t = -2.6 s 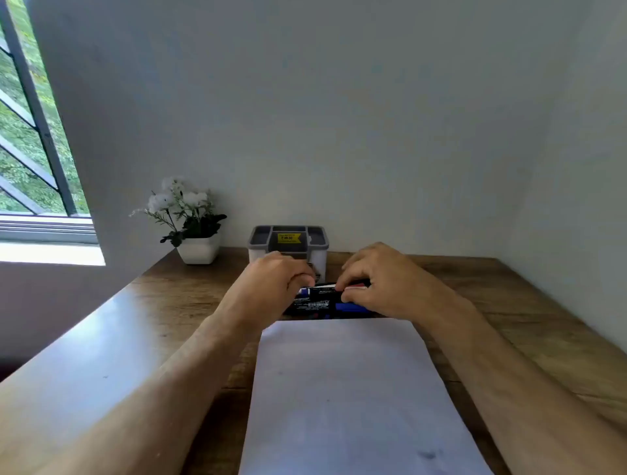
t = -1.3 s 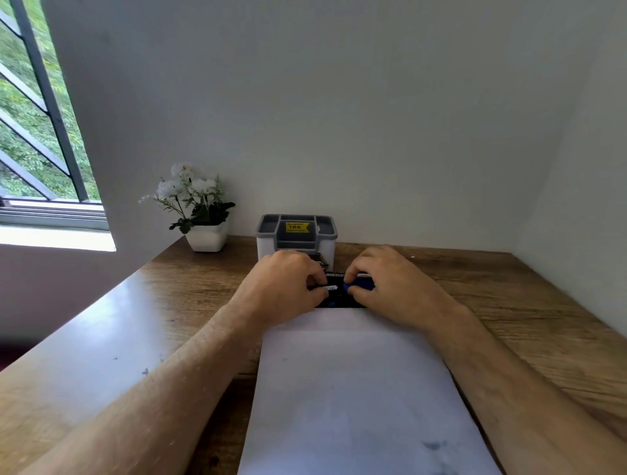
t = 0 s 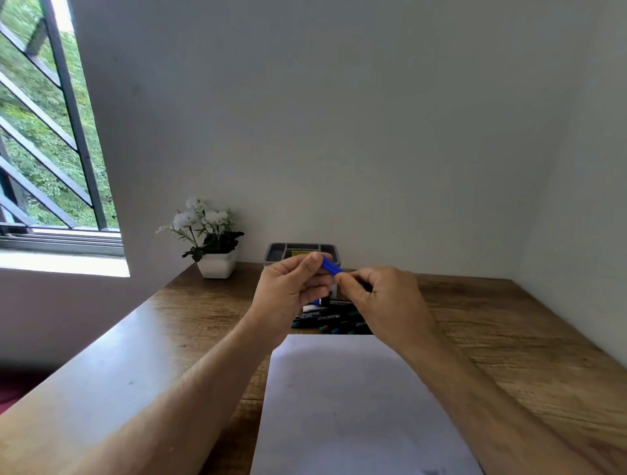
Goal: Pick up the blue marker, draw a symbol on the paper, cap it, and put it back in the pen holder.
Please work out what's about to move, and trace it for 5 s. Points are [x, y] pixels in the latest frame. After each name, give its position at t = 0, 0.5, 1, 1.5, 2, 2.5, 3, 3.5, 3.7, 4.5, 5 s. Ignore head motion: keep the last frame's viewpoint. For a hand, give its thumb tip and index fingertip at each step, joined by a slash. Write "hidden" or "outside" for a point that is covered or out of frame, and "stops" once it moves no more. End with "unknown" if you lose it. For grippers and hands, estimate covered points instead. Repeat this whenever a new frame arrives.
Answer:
thin blue marker: [357, 281] [329, 280] [347, 312] [326, 310] [315, 311] [315, 310] [314, 311] [316, 310] [314, 312] [352, 287] [369, 284]
slim blue marker cap: [330, 266] [311, 283] [295, 298] [280, 312] [281, 314] [281, 312] [285, 310] [282, 309] [282, 309] [278, 292] [291, 273]
left hand: [316, 256]/[329, 259] [299, 278]/[305, 291] [293, 306]/[287, 312] [284, 336]/[287, 329] [279, 340]/[287, 331] [279, 338]/[283, 330] [281, 336]/[290, 327] [279, 339]/[289, 328] [279, 339]/[290, 326] [294, 310]/[296, 304] [286, 253]/[302, 252]
right hand: [338, 271]/[338, 286] [328, 271]/[320, 248] [311, 295]/[307, 305] [298, 320]/[292, 322] [287, 319]/[294, 327] [288, 320]/[296, 329] [287, 320]/[296, 329] [288, 317]/[296, 326] [288, 320]/[294, 328] [323, 283]/[327, 292] [347, 271]/[342, 273]

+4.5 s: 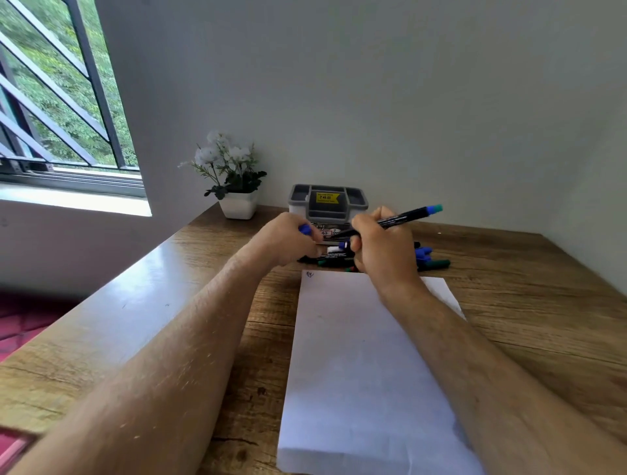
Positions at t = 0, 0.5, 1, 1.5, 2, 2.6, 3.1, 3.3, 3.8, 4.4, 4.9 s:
thin blue marker: [386, 223] [404, 222] [390, 220] [390, 221] [375, 217] [366, 216] [349, 210] [331, 185] [309, 168] [303, 172] [320, 172]
slim blue marker cap: [305, 229] [320, 211] [327, 206] [330, 205] [328, 205] [335, 204] [324, 188] [314, 153] [298, 137] [302, 160] [319, 163]
gray pen holder: [327, 212] [327, 212] [327, 212] [327, 212] [327, 212] [327, 212] [327, 212] [327, 212] [327, 212] [327, 212] [340, 214]
left hand: [321, 248]/[323, 242] [315, 189]/[331, 190] [315, 196]/[326, 194] [320, 197]/[332, 196] [320, 193]/[318, 194] [326, 196]/[319, 195] [345, 196]/[317, 174] [333, 172]/[311, 132] [307, 150]/[299, 120] [308, 173]/[300, 143] [325, 171]/[316, 145]
right hand: [355, 220]/[360, 227] [381, 208]/[377, 209] [374, 209]/[376, 215] [376, 210]/[376, 217] [361, 215]/[361, 207] [376, 209]/[372, 215] [369, 207]/[358, 220] [370, 211]/[360, 219] [357, 216]/[354, 228] [353, 217]/[352, 231] [352, 221]/[353, 233]

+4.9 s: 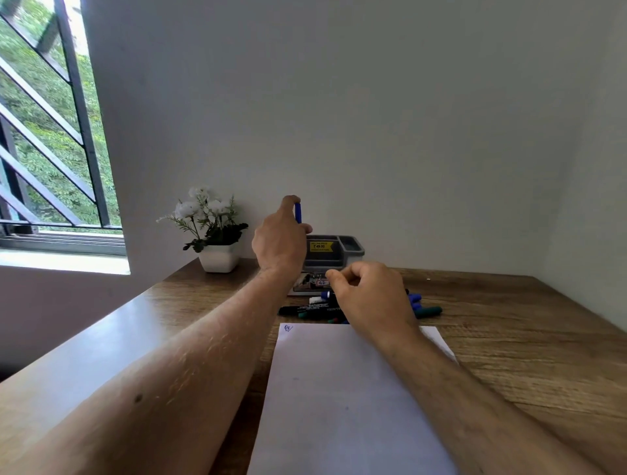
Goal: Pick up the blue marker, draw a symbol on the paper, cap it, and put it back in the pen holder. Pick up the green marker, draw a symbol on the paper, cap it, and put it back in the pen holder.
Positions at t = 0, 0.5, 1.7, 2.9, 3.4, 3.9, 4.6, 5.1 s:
thin blue marker: [299, 221] hidden [300, 243] stops
slim blue marker cap: [298, 212] hidden [301, 232] stops
green marker: hidden hidden hidden [346, 313] [346, 308] [350, 249] [357, 279] [345, 266]
green marker cap: hidden hidden hidden hidden hidden [365, 223] [341, 235] [329, 240]
left hand: [304, 219]/[294, 195] [297, 222]/[292, 194] [309, 293]/[328, 289] [338, 309]/[341, 305] [335, 308]/[337, 303] [350, 261]/[344, 266] [331, 230]/[350, 232] [320, 222]/[335, 226]
right hand: [331, 267]/[333, 280] [337, 270]/[339, 281] [369, 302]/[365, 290] [364, 312]/[351, 303] [374, 309]/[353, 299] [361, 236]/[371, 227] [340, 254]/[336, 275] [333, 249]/[332, 286]

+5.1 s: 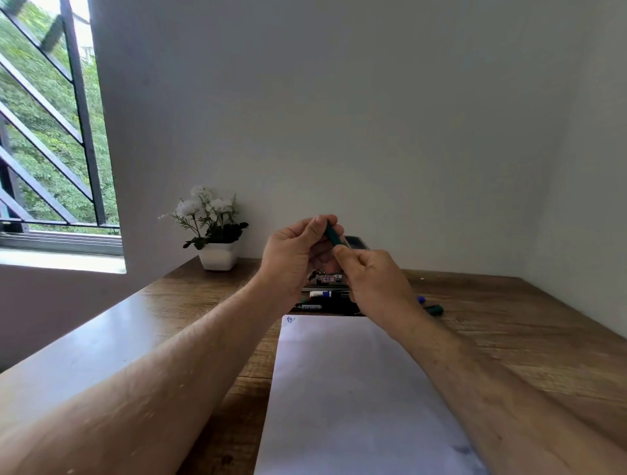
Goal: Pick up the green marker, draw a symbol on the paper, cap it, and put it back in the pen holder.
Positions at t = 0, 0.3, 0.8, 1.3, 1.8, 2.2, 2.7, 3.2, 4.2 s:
green marker: [347, 261] [346, 252] [347, 263] [360, 272] [358, 288] [343, 291] [336, 292] stops
green marker cap: [332, 235] [331, 231] [299, 237] [303, 262] [306, 287] stops
left hand: [323, 218]/[338, 222] [321, 217]/[334, 218] [290, 215]/[309, 217] [305, 278]/[311, 283] [310, 309]/[320, 308] [310, 315]/[323, 309] [306, 315]/[322, 306] stops
right hand: [335, 244]/[335, 279] [338, 238]/[346, 283] [346, 258]/[335, 251] [324, 274]/[320, 272] [320, 297]/[322, 304] [309, 299]/[317, 308] [304, 299]/[310, 311] stops

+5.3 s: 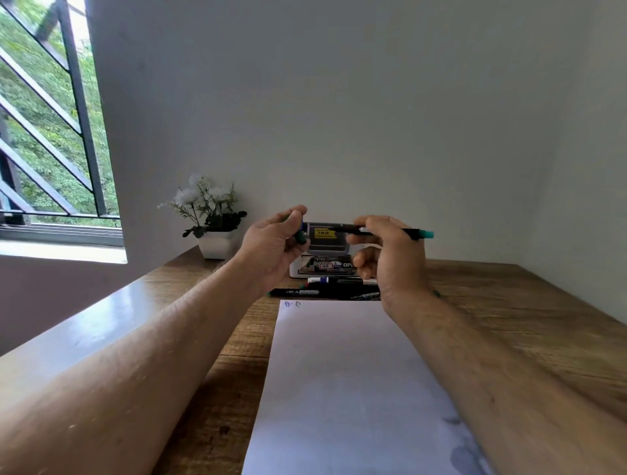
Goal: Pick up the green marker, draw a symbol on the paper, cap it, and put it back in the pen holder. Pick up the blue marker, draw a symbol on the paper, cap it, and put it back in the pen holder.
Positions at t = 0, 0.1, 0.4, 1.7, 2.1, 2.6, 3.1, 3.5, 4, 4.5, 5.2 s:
green marker: [370, 231] [372, 232] [374, 235] [333, 250] [321, 255] [344, 183] [352, 223] stops
green marker cap: [300, 236] [306, 233] [310, 230] [309, 235] [302, 226] [334, 156] [351, 207] stops
thick black and blue marker: [349, 281] [349, 281] [349, 281] [349, 281] [349, 281] [349, 281] [349, 281] [349, 281] [340, 280] [340, 271] [347, 230]
wide blue marker cap: hidden hidden hidden hidden hidden hidden hidden hidden hidden [318, 270] [307, 228]
left hand: [300, 216]/[308, 212] [302, 217]/[308, 218] [304, 221]/[310, 224] [301, 222]/[297, 222] [315, 236]/[298, 214] [349, 174]/[332, 145] [358, 213]/[349, 195] [337, 192]/[331, 185] [328, 243]/[321, 236] [315, 227]/[311, 222] [291, 225]/[309, 224]
right hand: [365, 221]/[355, 223] [368, 221]/[363, 226] [366, 225]/[370, 233] [328, 243]/[329, 244] [337, 255]/[332, 260] [343, 271]/[342, 273] [342, 280]/[350, 272] [354, 270]/[358, 269] [345, 284]/[348, 268] [349, 275]/[345, 262] [350, 235]/[353, 228]

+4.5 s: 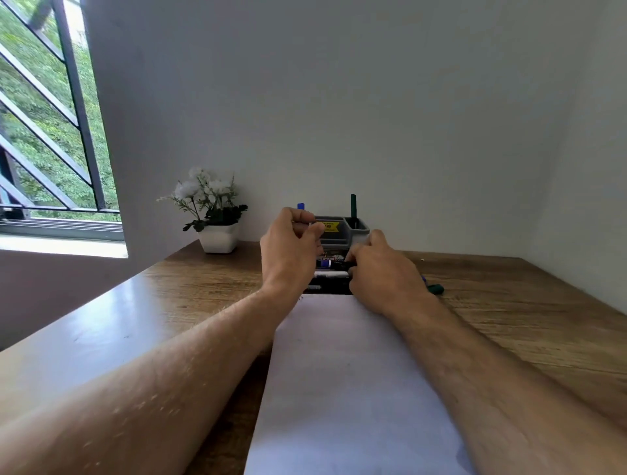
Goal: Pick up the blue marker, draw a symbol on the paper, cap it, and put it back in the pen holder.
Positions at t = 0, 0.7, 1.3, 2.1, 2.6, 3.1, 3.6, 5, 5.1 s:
thick black and blue marker: [343, 264] [349, 223] [353, 245] [357, 219] [365, 225] [350, 251] [346, 266] [349, 264] [354, 259]
wide blue marker cap: [320, 263] [309, 221] [329, 227] [299, 210] hidden hidden hidden hidden hidden
left hand: [317, 220]/[312, 215] [292, 218]/[311, 217] [316, 218]/[330, 214] [290, 199]/[300, 199] [308, 258]/[315, 263] [306, 324]/[314, 302] [295, 311]/[314, 295] [295, 309]/[318, 299] [296, 308]/[319, 298]
right hand: [352, 269]/[347, 255] [353, 228]/[356, 221] [335, 233]/[332, 240] [347, 212]/[354, 248] [363, 244]/[345, 227] [327, 262]/[328, 275] [317, 274]/[322, 288] [322, 272]/[327, 286] [327, 262]/[330, 278]

